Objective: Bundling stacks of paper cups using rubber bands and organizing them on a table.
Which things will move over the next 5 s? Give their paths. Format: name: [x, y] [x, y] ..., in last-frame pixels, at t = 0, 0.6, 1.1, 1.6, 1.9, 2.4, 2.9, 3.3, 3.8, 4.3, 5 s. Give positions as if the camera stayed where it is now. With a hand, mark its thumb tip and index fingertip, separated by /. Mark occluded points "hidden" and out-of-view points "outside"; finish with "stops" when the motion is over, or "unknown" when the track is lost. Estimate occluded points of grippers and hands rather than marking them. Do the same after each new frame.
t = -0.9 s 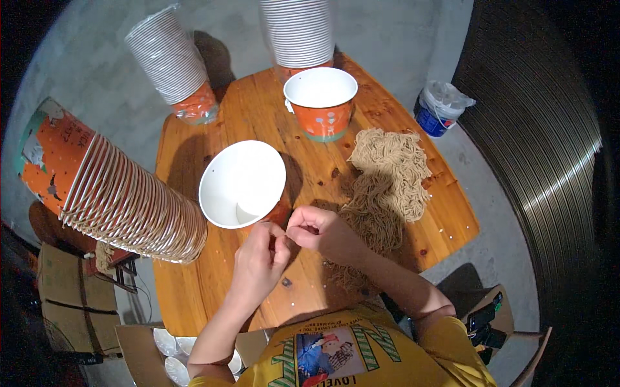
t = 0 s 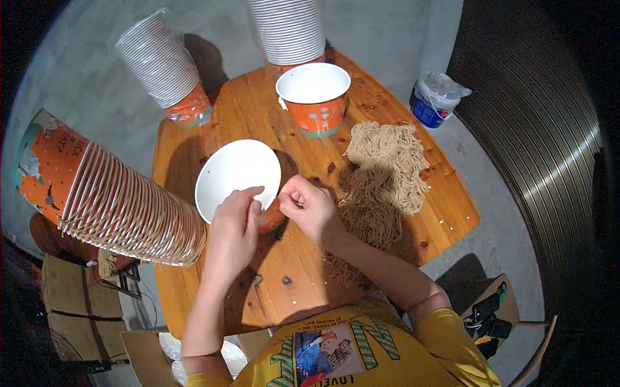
short piece of beige twine: [277, 198] [276, 197] [282, 197] [270, 181] [277, 185] [278, 189] [291, 178] [303, 189] [299, 191] [296, 197] [293, 190]
left hand: [257, 206]/[258, 193] [269, 195]/[267, 197] [255, 184]/[249, 187] [274, 200]/[274, 176] [281, 200]/[279, 187] [286, 195]/[288, 195] [290, 203]/[294, 205] [293, 202]/[297, 204] [293, 198]/[297, 200] [290, 203]/[294, 196] [288, 206]/[288, 190]
right hand: [284, 200]/[289, 197] [280, 199]/[287, 195] [282, 185]/[284, 180] [274, 187]/[274, 190] [279, 188]/[280, 194] [284, 179]/[282, 184] [309, 129]/[297, 141] [319, 160]/[324, 155] [305, 204]/[308, 196] [310, 212]/[305, 201] [311, 208]/[317, 180]

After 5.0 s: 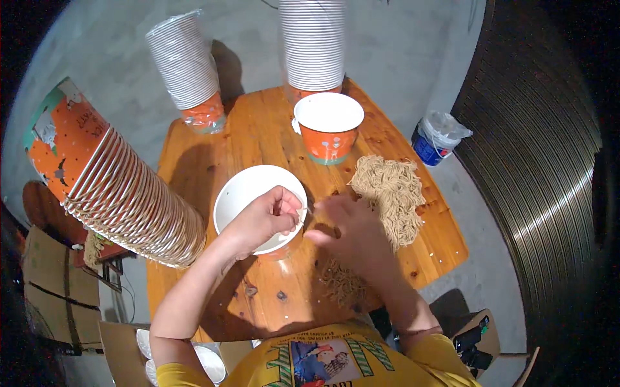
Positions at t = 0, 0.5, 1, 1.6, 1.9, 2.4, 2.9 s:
short piece of beige twine: [302, 211] [303, 215] [303, 216] [299, 218] [297, 223] [297, 220] [299, 217]
left hand: [296, 224]/[298, 210] [298, 223]/[298, 209] [299, 216]/[300, 206] [297, 223]/[293, 222] [294, 225]/[288, 223] [292, 220]/[288, 219] [294, 218]/[291, 204]
right hand: [317, 229]/[326, 205] [311, 223]/[317, 218] [305, 221]/[309, 217] stops

